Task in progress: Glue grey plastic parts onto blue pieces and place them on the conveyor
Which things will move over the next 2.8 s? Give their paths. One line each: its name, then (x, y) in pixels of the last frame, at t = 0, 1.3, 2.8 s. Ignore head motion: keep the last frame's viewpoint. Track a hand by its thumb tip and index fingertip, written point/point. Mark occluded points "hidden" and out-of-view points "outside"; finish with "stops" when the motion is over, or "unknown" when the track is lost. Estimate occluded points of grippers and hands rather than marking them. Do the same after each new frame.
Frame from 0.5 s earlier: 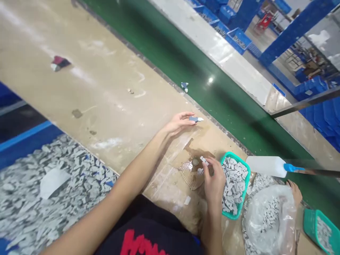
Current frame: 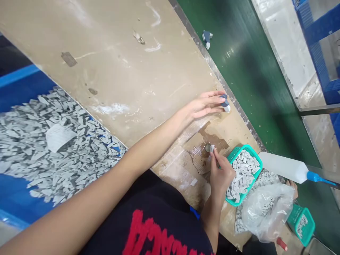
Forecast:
blue plastic piece with white tip: (225, 103) (231, 149) (237, 150)
small grey plastic part: (212, 148) (237, 157) (240, 150)
left hand: (223, 100)/(225, 94) (228, 155)/(233, 150) (240, 160)/(235, 150)
right hand: (214, 154)/(213, 149) (238, 163)/(240, 157) (242, 161)/(241, 150)

